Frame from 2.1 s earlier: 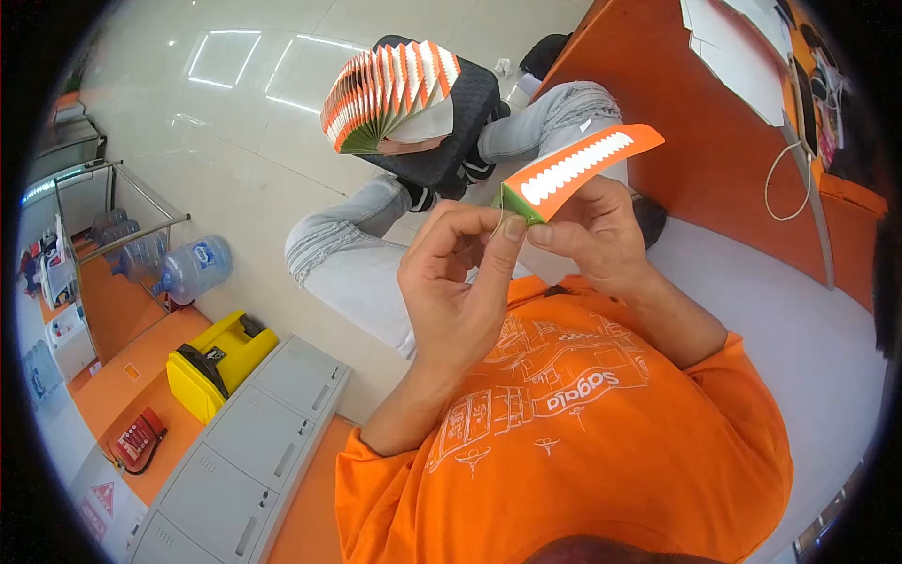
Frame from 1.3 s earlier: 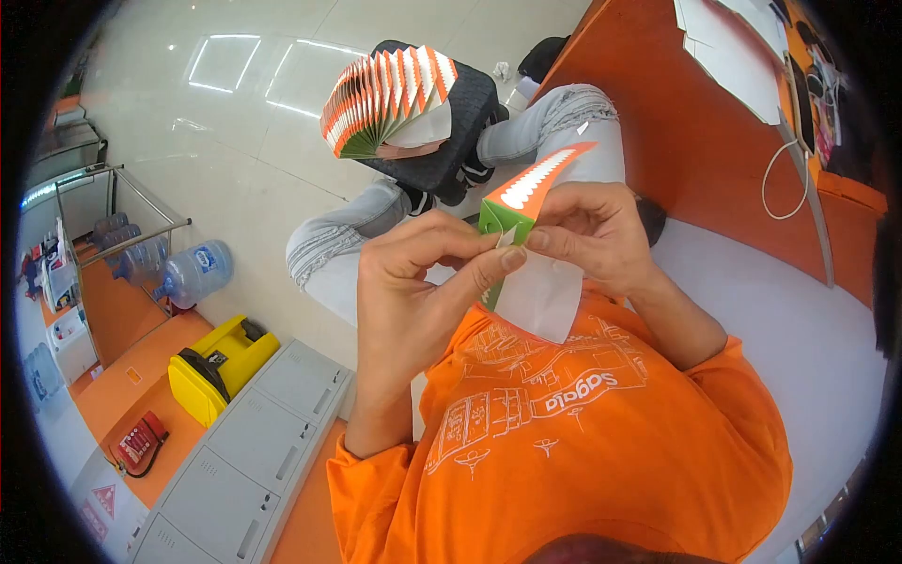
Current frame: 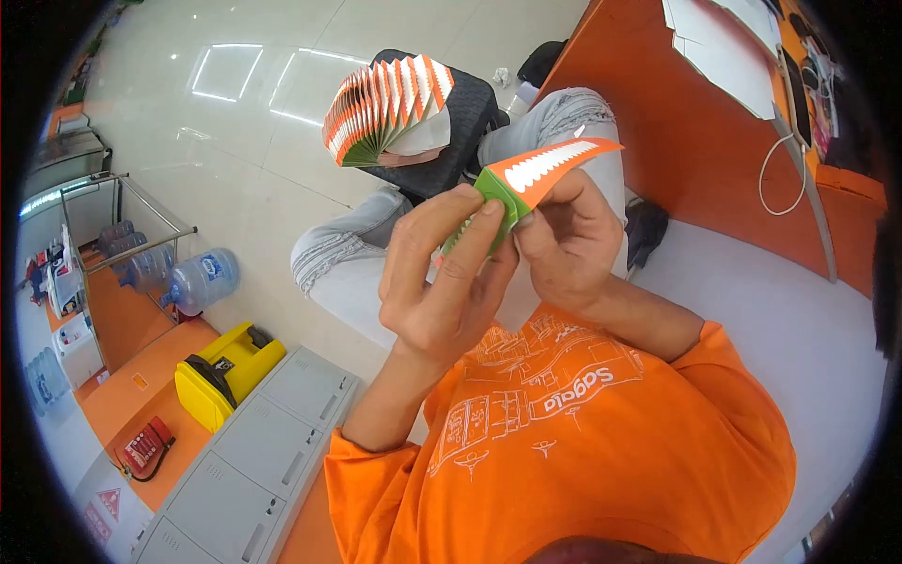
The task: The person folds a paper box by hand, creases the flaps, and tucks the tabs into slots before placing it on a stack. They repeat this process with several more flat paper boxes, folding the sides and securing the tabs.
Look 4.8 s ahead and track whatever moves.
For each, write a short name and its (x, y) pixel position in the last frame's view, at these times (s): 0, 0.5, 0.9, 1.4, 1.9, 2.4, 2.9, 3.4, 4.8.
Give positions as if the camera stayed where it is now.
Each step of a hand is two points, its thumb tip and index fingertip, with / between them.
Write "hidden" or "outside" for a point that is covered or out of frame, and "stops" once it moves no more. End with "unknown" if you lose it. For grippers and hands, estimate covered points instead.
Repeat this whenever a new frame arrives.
orange, green and white paper box: (524, 195) (512, 226) (450, 251) (447, 228) (458, 236) (469, 242) (475, 243) (462, 220) (410, 250)
left hand: (492, 228)/(493, 206) (453, 204)/(444, 188) (364, 210)/(358, 208) (465, 233)/(477, 224) (483, 247)/(484, 236) (495, 260)/(494, 248) (495, 263)/(493, 247) (486, 252)/(483, 239) (498, 280)/(489, 238)
right hand: (524, 220)/(525, 195) (481, 220)/(475, 180) (535, 240)/(551, 213) (512, 237)/(505, 219) (513, 247)/(507, 233) (513, 246)/(517, 239) (517, 251)/(530, 248) (520, 248)/(536, 237) (507, 261)/(517, 248)

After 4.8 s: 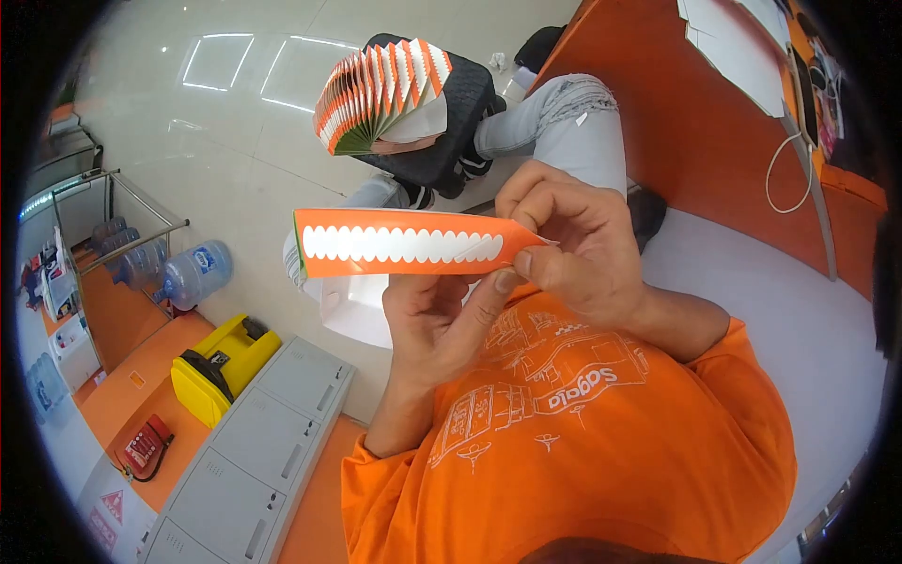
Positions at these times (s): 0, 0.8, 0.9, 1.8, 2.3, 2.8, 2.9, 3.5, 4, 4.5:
orange, green and white paper box: (409, 251) (391, 190) (386, 192) (392, 194) (392, 210) (409, 221) (403, 218) (424, 218) (412, 219) (400, 214)
left hand: (504, 282)/(495, 238) (455, 264)/(468, 222) (448, 266)/(461, 229) (460, 225)/(443, 214) (441, 222)/(425, 227) (460, 245)/(454, 222) (459, 249)/(456, 226) (467, 249)/(460, 229) (470, 250)/(464, 221) (458, 238)/(451, 212)
right hand: (515, 263)/(526, 249) (510, 254)/(496, 220) (503, 247)/(488, 219) (494, 211)/(496, 188) (488, 226)/(477, 207) (487, 222)/(479, 208) (488, 229)/(484, 216) (497, 235)/(505, 221) (506, 234)/(490, 223) (488, 260)/(480, 240)

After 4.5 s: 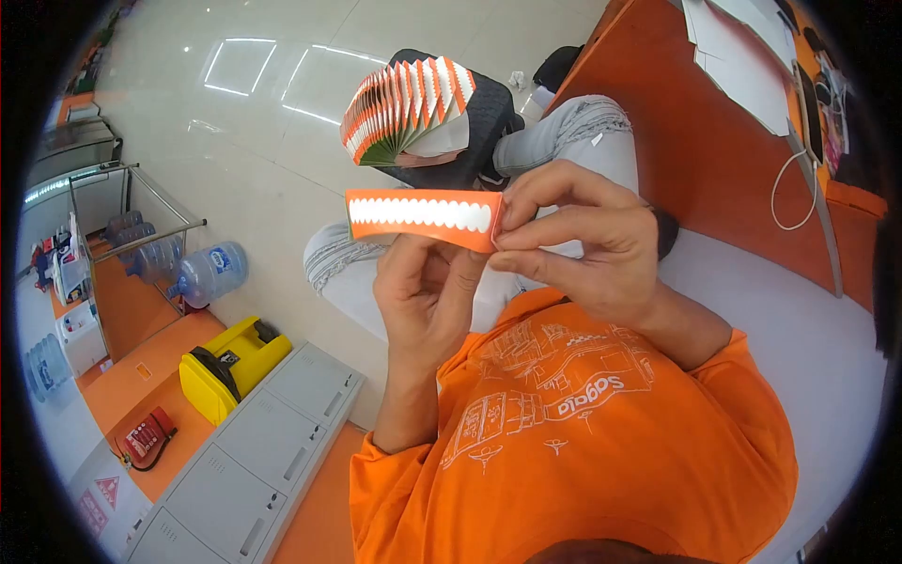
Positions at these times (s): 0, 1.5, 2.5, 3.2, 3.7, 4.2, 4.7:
orange, green and white paper box: (430, 221) (523, 271) (534, 87) (422, 85) (435, 93) (452, 105) hidden
fanned stack of folded paper boxes: (407, 111) (407, 111) (407, 111) (382, 111) (393, 113) stops
left hand: (480, 246)/(476, 222) (456, 205)/(462, 201) (546, 74)/(528, 55) (366, 118)/(348, 100) (372, 117)/(344, 102) (371, 120)/(346, 105) (335, 155)/(328, 139)
right hand: (508, 266)/(502, 247) (542, 188)/(543, 171) (511, 150)/(527, 66) (405, 149)/(394, 93) (403, 163)/(395, 85) (437, 172)/(431, 82) unknown

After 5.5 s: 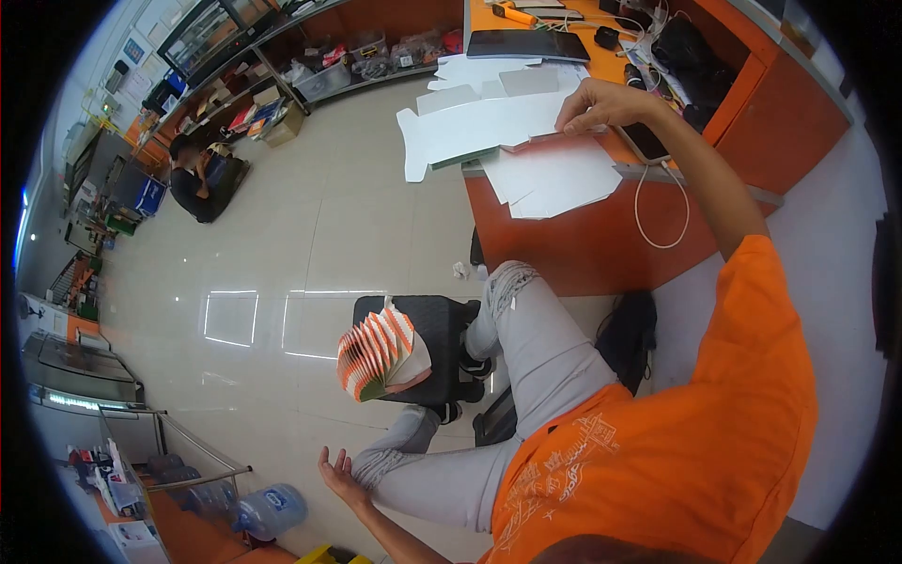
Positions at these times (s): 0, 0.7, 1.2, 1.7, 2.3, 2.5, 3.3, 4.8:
orange, green and white paper box: (490, 124) (499, 117) (367, 262) (361, 397) (394, 391) (398, 385) (392, 439) (458, 450)
left hand: (323, 463)/(324, 448) (326, 463)/(328, 451) (313, 441)/(244, 429) (275, 472)/(289, 475) (484, 447)/(462, 427) (378, 471)/(294, 484) (348, 490)/(308, 462) (454, 477)/(457, 466)
right hand: (570, 134)/(563, 129) (557, 74)/(561, 73) (453, 271)/(458, 244) (445, 273)/(433, 253) (441, 457)/(421, 378) (505, 286)/(489, 269) (436, 438)/(424, 428) (482, 474)/(469, 471)

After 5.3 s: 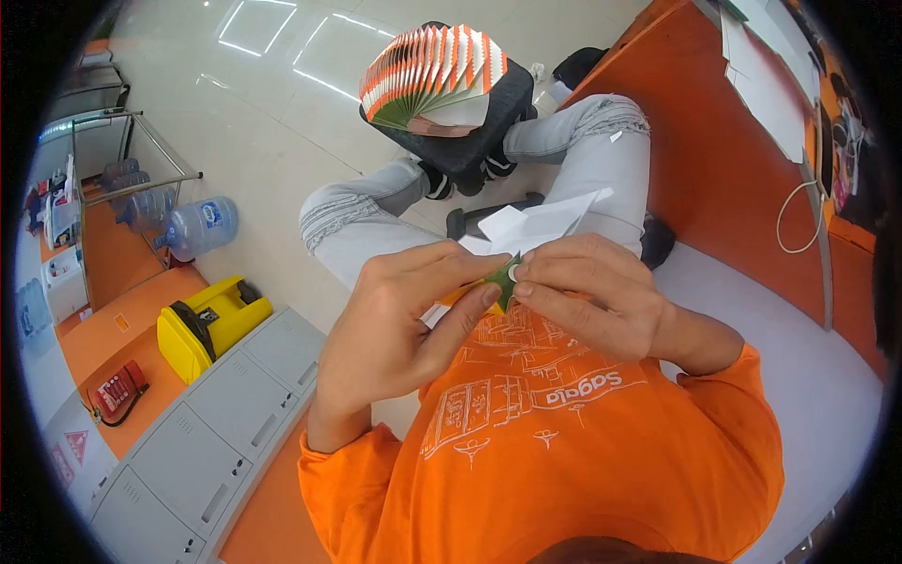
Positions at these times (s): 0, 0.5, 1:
left hand: (482, 289)/(506, 263) (489, 290)/(506, 267) (485, 289)/(476, 279)

